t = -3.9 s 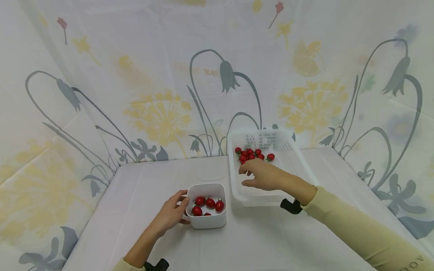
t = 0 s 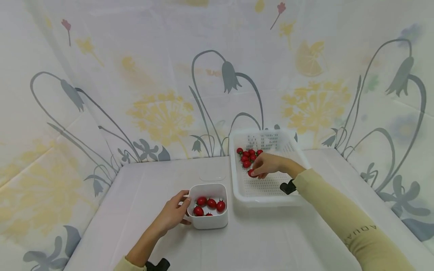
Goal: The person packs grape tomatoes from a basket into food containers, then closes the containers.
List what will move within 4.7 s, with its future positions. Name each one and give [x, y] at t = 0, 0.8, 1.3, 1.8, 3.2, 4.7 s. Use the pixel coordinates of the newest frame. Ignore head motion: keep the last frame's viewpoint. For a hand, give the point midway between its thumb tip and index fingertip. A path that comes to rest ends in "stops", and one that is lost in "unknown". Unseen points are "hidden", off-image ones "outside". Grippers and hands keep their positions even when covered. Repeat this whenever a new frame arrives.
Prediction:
red grape tomato: [252, 173] [242, 175] [243, 174] [238, 175] [211, 194] hidden
right hand: [254, 175] [245, 177] [246, 175] [241, 177] [212, 195] [207, 204]

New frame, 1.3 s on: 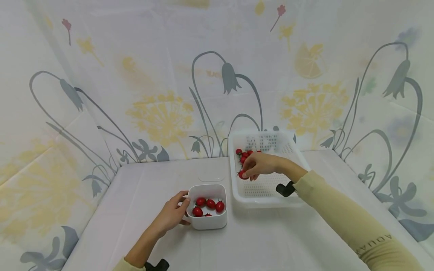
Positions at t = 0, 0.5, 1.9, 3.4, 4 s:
red grape tomato: [242, 175] [237, 175] [210, 195] hidden [208, 211]
right hand: [245, 176] [240, 177] [212, 196] [207, 204] [209, 204]

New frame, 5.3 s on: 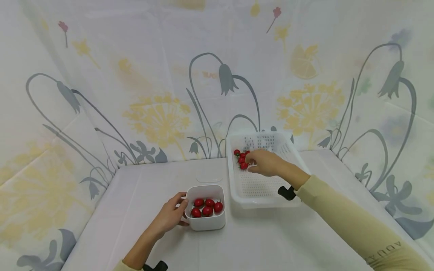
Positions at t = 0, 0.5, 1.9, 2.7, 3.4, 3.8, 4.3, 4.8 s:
red grape tomato: [243, 166] [243, 166] [242, 169] [241, 174] stops
right hand: [248, 168] [253, 159] [246, 170] [242, 174] stops

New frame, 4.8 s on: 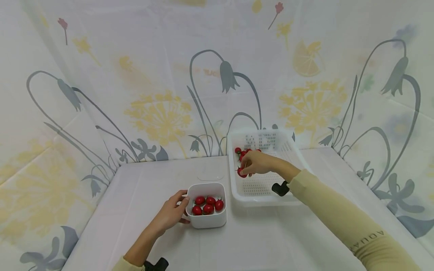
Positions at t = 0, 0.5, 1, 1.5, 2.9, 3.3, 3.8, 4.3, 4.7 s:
red grape tomato: [241, 172] [239, 173] [232, 180] [224, 187] [200, 205] hidden hidden hidden [205, 207]
right hand: [243, 172] [240, 175] [234, 181] [226, 189] [201, 204] [202, 205] [203, 205] [203, 203] [217, 194]

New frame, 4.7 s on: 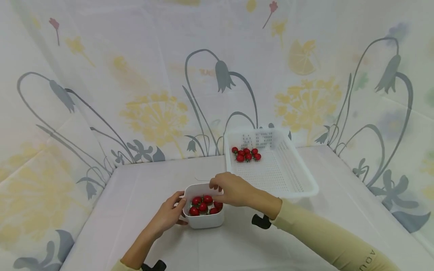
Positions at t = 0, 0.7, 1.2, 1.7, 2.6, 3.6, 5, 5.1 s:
red grape tomato: [257, 157] [257, 157] [257, 157] [257, 157] [257, 157] [260, 165] [248, 171] [247, 171]
right hand: [214, 194] [238, 183] [247, 167] [254, 153] [259, 156] [263, 166] [250, 172] [249, 173]

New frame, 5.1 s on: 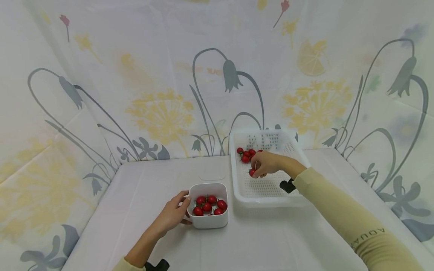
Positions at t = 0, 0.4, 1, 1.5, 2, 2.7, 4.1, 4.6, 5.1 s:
red grape tomato: [252, 172] [246, 175] [244, 175] [245, 175] [241, 179] [229, 184] [204, 207] [204, 210] [204, 212]
right hand: [255, 174] [248, 176] [246, 177] [247, 177] [244, 181] [231, 187] [205, 207] stops

